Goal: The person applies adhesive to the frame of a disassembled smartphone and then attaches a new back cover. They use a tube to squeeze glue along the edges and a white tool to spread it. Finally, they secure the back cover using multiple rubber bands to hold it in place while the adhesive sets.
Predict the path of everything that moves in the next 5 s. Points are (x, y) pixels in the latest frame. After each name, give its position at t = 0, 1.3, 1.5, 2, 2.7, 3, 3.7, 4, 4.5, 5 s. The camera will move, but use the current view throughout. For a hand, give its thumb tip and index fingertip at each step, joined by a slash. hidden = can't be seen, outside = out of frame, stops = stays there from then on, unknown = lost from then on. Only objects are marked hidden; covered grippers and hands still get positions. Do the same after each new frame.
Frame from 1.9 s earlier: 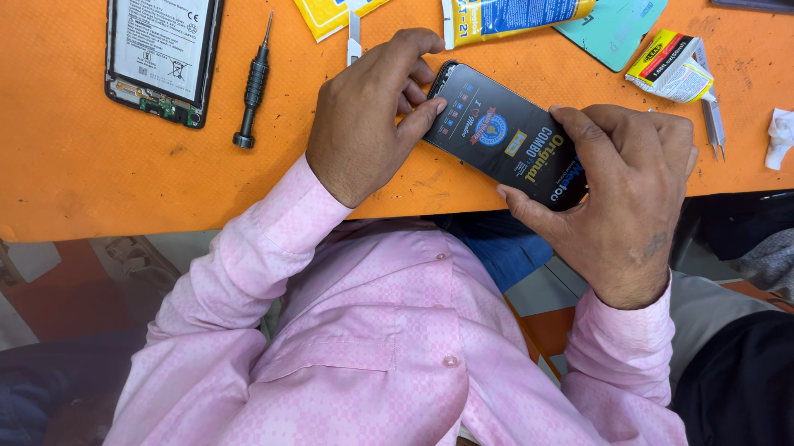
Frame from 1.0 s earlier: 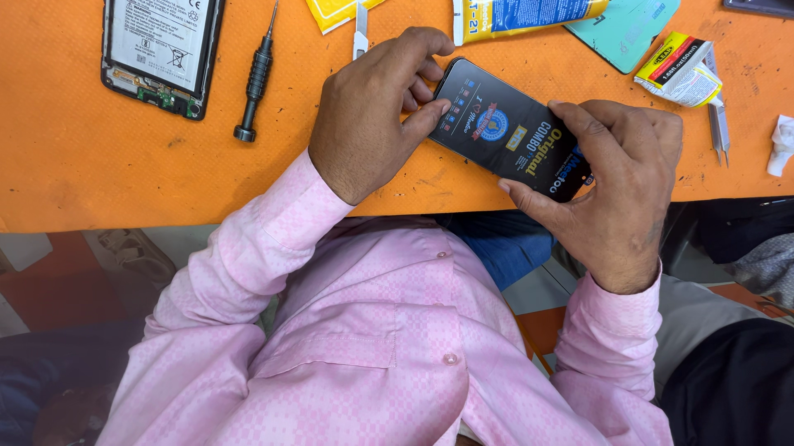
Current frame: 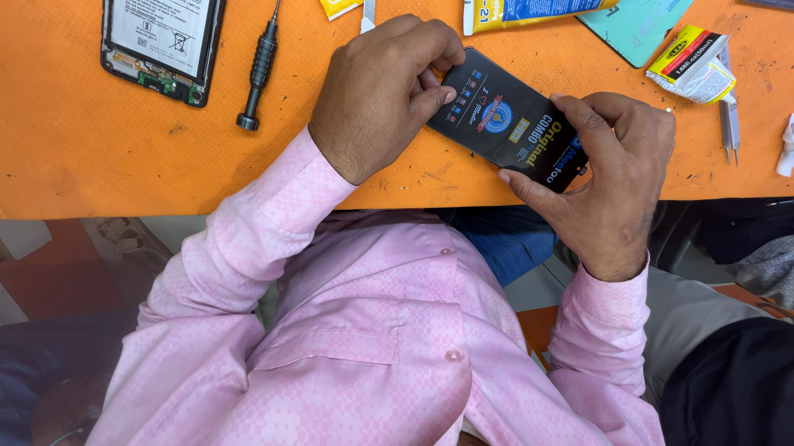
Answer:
black smartphone with printed screen film: (509, 121) (515, 117) (516, 117) (518, 117) (520, 137) (512, 149) (507, 207) (511, 155) (514, 94) (509, 101)
left hand: (446, 91)/(448, 59) (448, 91)/(457, 76) (448, 90)/(456, 77) (446, 100)/(458, 85) (469, 123)/(486, 28) (451, 136)/(467, 100) (474, 210)/(479, 183) (498, 181)/(493, 165) (518, 125)/(510, 122) (515, 125)/(506, 124)
right hand: (509, 178)/(559, 103) (552, 160)/(581, 120) (550, 158)/(577, 119) (530, 176)/(598, 118) (526, 171)/(591, 145) (527, 178)/(549, 160) (531, 211)/(555, 189) (718, 199)/(749, 195) (557, 180)/(569, 166) (548, 190)/(559, 181)

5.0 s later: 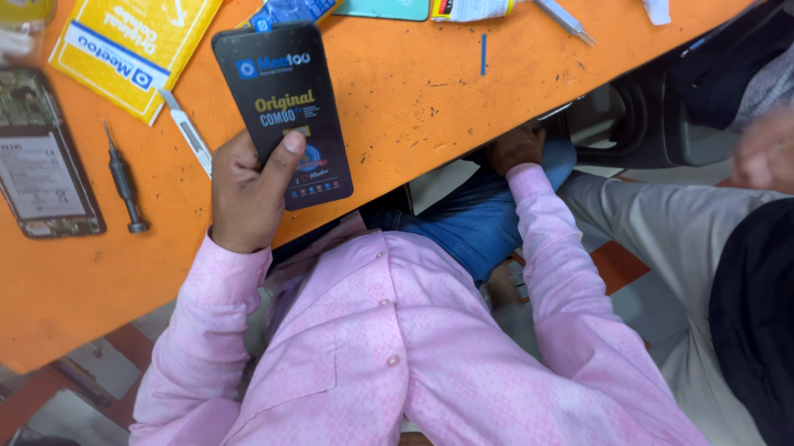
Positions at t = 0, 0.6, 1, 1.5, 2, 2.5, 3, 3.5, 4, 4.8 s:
black smartphone with printed screen film: (285, 118) (288, 100) (280, 108) (275, 111) (277, 107) (277, 105) (267, 101) (259, 101) (259, 104) (268, 120)
bunch of orange and yellow rubber bands: hidden hidden hidden hidden hidden (626, 63) (338, 82) stops
wooden drawer: (527, 128) (547, 103) (538, 94) (538, 94) (538, 94) (538, 94) (538, 94) (486, 149) (479, 147) hidden
left hand: (297, 137)/(307, 134) (301, 126)/(311, 124) (296, 134)/(305, 126) (290, 141)/(302, 128) (292, 134)/(302, 126) (290, 132)/(302, 120) (278, 126)/(296, 118) (276, 128)/(291, 119) (278, 133)/(279, 107) (289, 146)/(283, 115)
right hand: (487, 136)/(497, 120) (555, 126)/(552, 121) (635, 6)/outside (646, 20)/outside (596, 67)/(593, 59) (629, 80)/(630, 64) (424, 100)/(386, 49) (516, 163)/(511, 151) (526, 140)/(474, 122) (471, 91)/(481, 66)

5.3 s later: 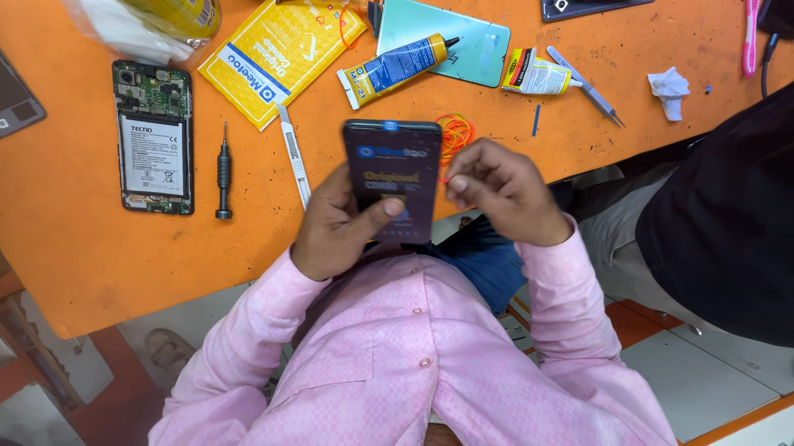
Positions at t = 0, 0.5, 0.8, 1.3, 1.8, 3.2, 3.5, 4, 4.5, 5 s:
black smartphone with printed screen film: (392, 181) (386, 191) (437, 194) (444, 203) (388, 134) (480, 187) (430, 176) (402, 145) (372, 144) (360, 143)
red rubber band: (447, 181) (535, 177) (548, 178) (495, 196) (431, 152) (542, 173) (452, 181) (405, 140) (350, 145) (338, 145)
left hand: (397, 206)/(398, 169) (385, 215)/(395, 180) (428, 222)/(433, 179) (433, 225)/(423, 180) (404, 166)/(385, 122) (459, 220)/(438, 135) (430, 195)/(409, 137) (390, 186)/(321, 107) (395, 181)/(377, 142) (382, 170)/(363, 134)
right hand: (461, 180)/(457, 173) (663, 145)/(606, 183) (533, 212)/(527, 141) (449, 308)/(488, 115) (453, 285)/(438, 243) (474, 207)/(490, 151) (471, 207)/(468, 163) (483, 121)/(489, 105) (467, 131)/(474, 113) (474, 121)/(481, 109)

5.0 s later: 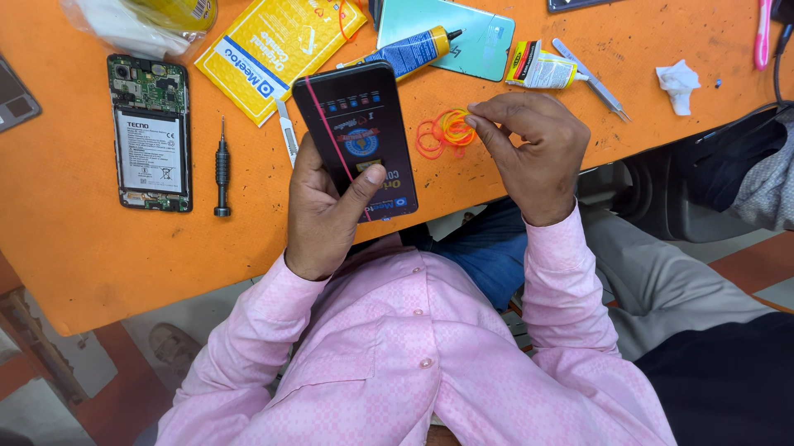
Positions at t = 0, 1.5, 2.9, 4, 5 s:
black smartphone with printed screen film: (357, 142) (368, 152) (433, 181) (475, 145) (456, 171)
bunch of orange and yellow rubber bands: (448, 131) (432, 136) (450, 121) stops
red rubber band: (335, 145) (348, 154) (411, 172) (449, 141) (452, 168)
red rubber band: hidden hidden (476, 173) (513, 139) (471, 185)
left hand: (380, 169)/(361, 133) (387, 177)/(371, 142) (430, 214)/(407, 158) (465, 186)/(422, 97) (433, 209)/(461, 127)
right hand: (473, 119)/(479, 107) (435, 148)/(439, 138) (433, 279)/(457, 111) (495, 224)/(485, 126) (482, 205)/(469, 171)

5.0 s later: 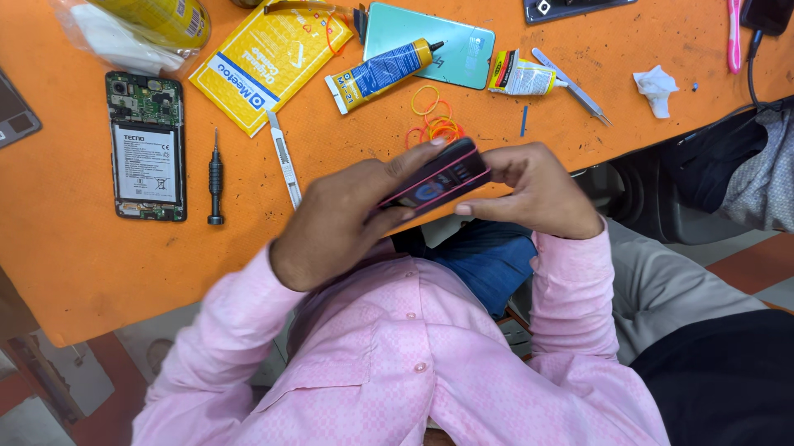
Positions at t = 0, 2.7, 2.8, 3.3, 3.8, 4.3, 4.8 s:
black smartphone with printed screen film: (432, 181) (409, 147) (449, 114) (459, 135) (480, 153) (481, 183) (464, 187)
red rubber band: (428, 178) (418, 135) (468, 113) (468, 151) (484, 169) (486, 200) (474, 204)
red rubber band: (447, 193) (403, 162) (431, 116) (453, 136) (478, 150) (481, 182) (472, 185)
small white tissue: hidden hidden hidden hidden hidden (393, 161) (408, 168)
left hand: (412, 218)/(433, 139) outside outside unknown
right hand: (462, 213)/(448, 181) (416, 160)/(421, 140) (443, 127)/(438, 97) (464, 150)/(461, 127) (479, 168)/(482, 139) (465, 198)/(477, 162) (449, 198)/(454, 171)

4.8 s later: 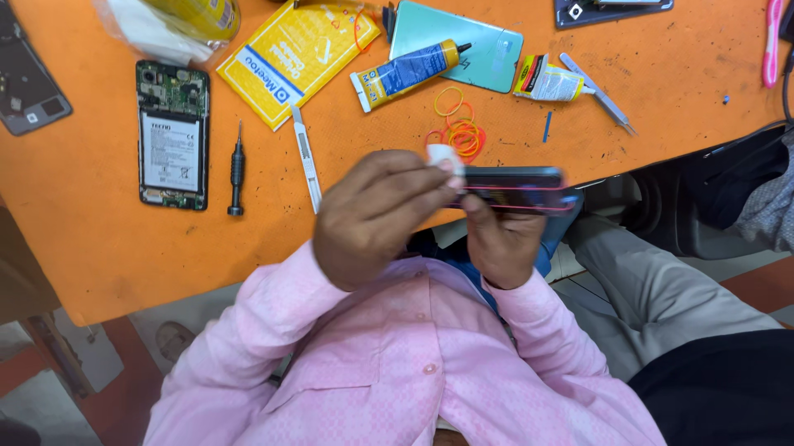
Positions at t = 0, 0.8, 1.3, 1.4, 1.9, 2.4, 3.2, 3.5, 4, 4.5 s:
black smartphone with printed screen film: (490, 190) (547, 118) (521, 112) (526, 112) (509, 118) (492, 129) (470, 137) (446, 179) (448, 200) (415, 215)
red rubber band: (499, 207) (569, 139) (547, 121) (548, 125) (527, 118) (508, 127) (485, 137) (462, 134) (459, 200) (419, 232)
red rubber band: (499, 188) (542, 116) (505, 98) (510, 98) (491, 99) (473, 107) (447, 128) (432, 111) (426, 196) (427, 201)
small white tissue: (447, 164) (420, 186) (476, 207) (463, 191) (480, 203) (484, 201) (478, 212) (482, 137) (333, 33) (287, 27)
left hand: (432, 217)/(457, 175) (402, 200)/(412, 180) (443, 244)/(471, 217) (440, 238)/(463, 208) (471, 210)/(474, 193) (467, 208)/(473, 185) (449, 255)/(471, 231) (444, 193)/(479, 159) (321, 79)/(341, 23) (390, 242)/(401, 164)
right hand: (474, 198)/(483, 172) (611, 128)/(550, 81) (625, 114)/(506, 83) (630, 120)/(505, 86) (601, 142)/(477, 92) (575, 180)/(460, 120) (578, 159)/(436, 124) (535, 200)/(433, 151) (454, 235)/(427, 161) (494, 189)/(419, 186)

